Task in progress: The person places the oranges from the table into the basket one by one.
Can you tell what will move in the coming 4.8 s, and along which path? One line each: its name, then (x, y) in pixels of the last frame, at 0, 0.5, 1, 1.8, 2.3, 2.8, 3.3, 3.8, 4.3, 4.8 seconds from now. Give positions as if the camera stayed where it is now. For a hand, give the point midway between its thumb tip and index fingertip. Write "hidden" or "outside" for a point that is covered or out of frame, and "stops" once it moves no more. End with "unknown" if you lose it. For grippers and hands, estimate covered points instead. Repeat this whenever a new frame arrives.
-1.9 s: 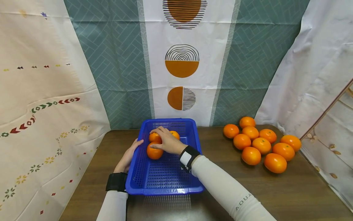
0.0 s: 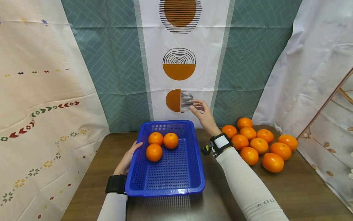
orange: (229, 132) (229, 132) (229, 132) (229, 132) (229, 132) (227, 131) (226, 130) (225, 129) (223, 124) (216, 116)
right hand: (191, 104) (200, 105) (208, 108) (218, 121) (219, 126) (220, 130) (222, 131) (220, 129) (217, 123) (211, 115)

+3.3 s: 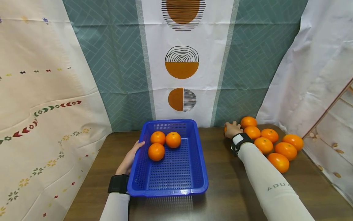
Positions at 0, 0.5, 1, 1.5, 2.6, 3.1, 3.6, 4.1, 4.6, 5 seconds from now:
orange: (230, 130) (229, 129) (227, 124) (219, 115) (196, 108) (177, 117) (172, 131) (170, 142) (171, 148) (171, 152)
right hand: (225, 130) (224, 128) (220, 122) (214, 114) (190, 106) (172, 114) (166, 129) (164, 143) (165, 151) (166, 155)

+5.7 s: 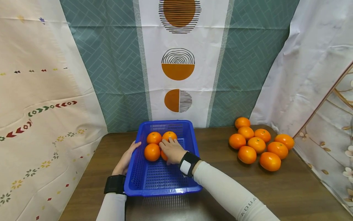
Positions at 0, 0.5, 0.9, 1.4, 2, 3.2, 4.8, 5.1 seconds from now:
right hand: (162, 157) (161, 156) (155, 150) (159, 139) (179, 121) (232, 127) unknown

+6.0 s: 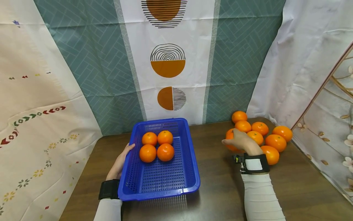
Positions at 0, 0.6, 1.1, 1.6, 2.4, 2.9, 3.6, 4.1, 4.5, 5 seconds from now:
orange: (228, 144) (211, 137) (201, 134) (191, 135) (161, 152) (148, 158) (145, 167) (146, 170) stops

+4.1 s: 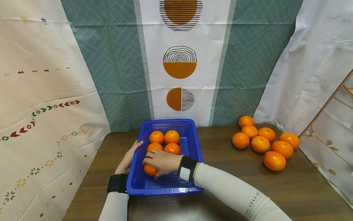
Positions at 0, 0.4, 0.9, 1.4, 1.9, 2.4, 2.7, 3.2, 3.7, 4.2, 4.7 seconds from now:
right hand: (147, 172) (146, 173) (143, 169) (142, 160) (148, 142) (168, 128) (180, 124) (201, 123) (226, 123) (233, 131) (232, 137)

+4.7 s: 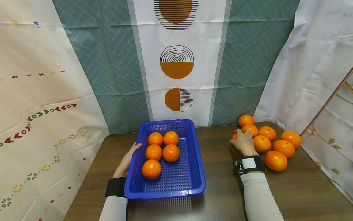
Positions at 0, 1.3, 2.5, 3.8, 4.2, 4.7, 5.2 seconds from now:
orange: (239, 140) (236, 138) (209, 134) (173, 156) (168, 162) (167, 167) (168, 170)
right hand: (232, 137) (229, 138) (202, 132) (167, 157) (163, 164) (164, 168) (165, 173)

